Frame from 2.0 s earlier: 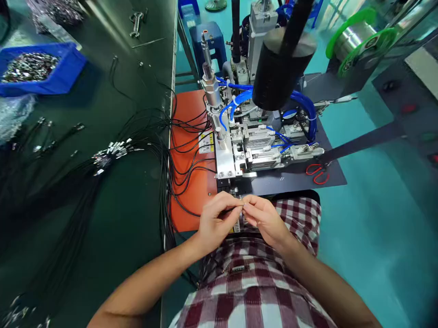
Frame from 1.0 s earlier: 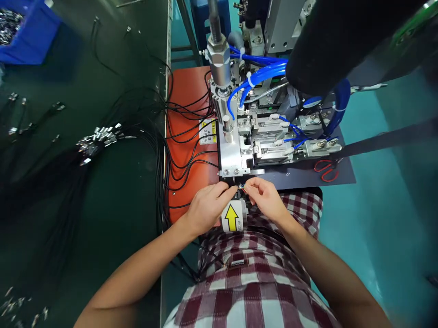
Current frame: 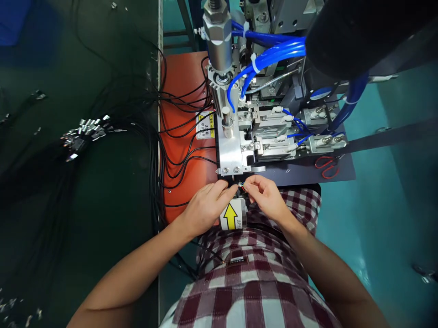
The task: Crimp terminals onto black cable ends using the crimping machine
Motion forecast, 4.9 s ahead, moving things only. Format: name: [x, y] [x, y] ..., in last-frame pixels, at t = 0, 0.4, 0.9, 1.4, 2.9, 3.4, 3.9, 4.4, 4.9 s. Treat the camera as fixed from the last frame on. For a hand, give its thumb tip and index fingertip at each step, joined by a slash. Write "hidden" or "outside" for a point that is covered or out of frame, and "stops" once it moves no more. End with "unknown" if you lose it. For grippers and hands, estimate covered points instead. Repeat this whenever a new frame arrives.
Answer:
right hand: [243, 183]/[245, 189] [242, 182]/[245, 188] [244, 182]/[245, 187] [242, 182]/[244, 189] [242, 182]/[240, 181] [243, 181]/[243, 185] [244, 190]/[245, 191] [243, 184]/[245, 190] [245, 181]/[245, 185]

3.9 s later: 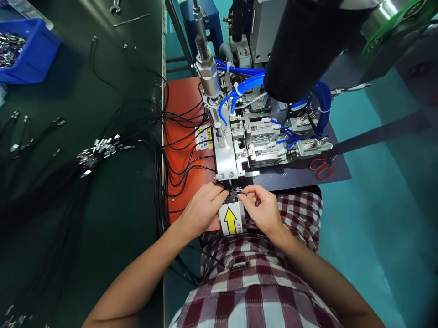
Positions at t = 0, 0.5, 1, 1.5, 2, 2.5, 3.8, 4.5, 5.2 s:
right hand: [241, 195]/[243, 196] [240, 189]/[243, 195] [242, 186]/[242, 190] [241, 186]/[242, 191] [241, 189]/[242, 193] [242, 189]/[243, 194] [245, 190]/[244, 193] [244, 189]/[243, 193] [243, 187]/[243, 192]

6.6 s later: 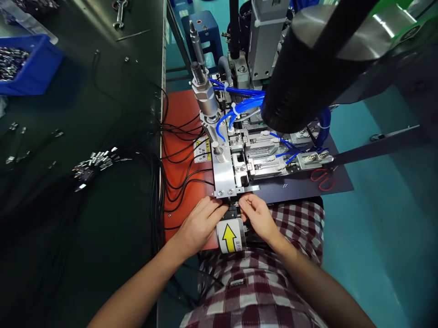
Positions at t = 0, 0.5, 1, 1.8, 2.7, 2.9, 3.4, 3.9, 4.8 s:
black cable: [172, 229] [172, 230] [179, 231] [181, 231] [172, 223] [179, 200] stops
black cable: hidden hidden hidden hidden hidden hidden hidden [162, 246] [171, 250]
left hand: [221, 214]/[231, 208] [221, 217]/[231, 208] [226, 217]/[237, 206] [224, 215]/[236, 205] [205, 233]/[203, 211] [204, 230]/[203, 209] [200, 192]/[204, 176] [199, 281]/[196, 286] [244, 255]/[251, 246]
right hand: [240, 198]/[241, 207] [238, 198]/[240, 207] [238, 198]/[240, 207] [239, 199]/[241, 205] [268, 199]/[260, 204] [271, 206]/[265, 211] [271, 208]/[265, 211] [286, 212]/[280, 216] [249, 243]/[245, 247]

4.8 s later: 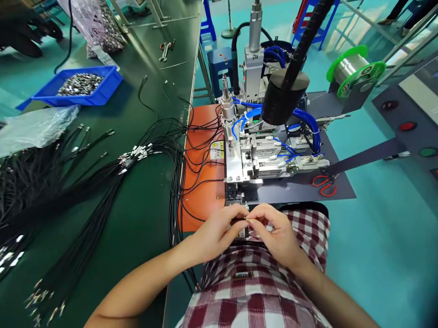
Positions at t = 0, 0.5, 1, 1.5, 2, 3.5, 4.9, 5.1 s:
left hand: [246, 223]/[252, 221] [251, 216]/[245, 218] [248, 211]/[242, 215] [247, 210]/[239, 214] [244, 205]/[241, 209] [245, 210]/[242, 212] stops
right hand: [251, 220]/[247, 222] [259, 208]/[253, 209] [250, 208]/[250, 213] [247, 210]/[248, 217] [245, 211]/[247, 218] [247, 210]/[248, 214] [243, 209]/[245, 211] [243, 208]/[244, 210]

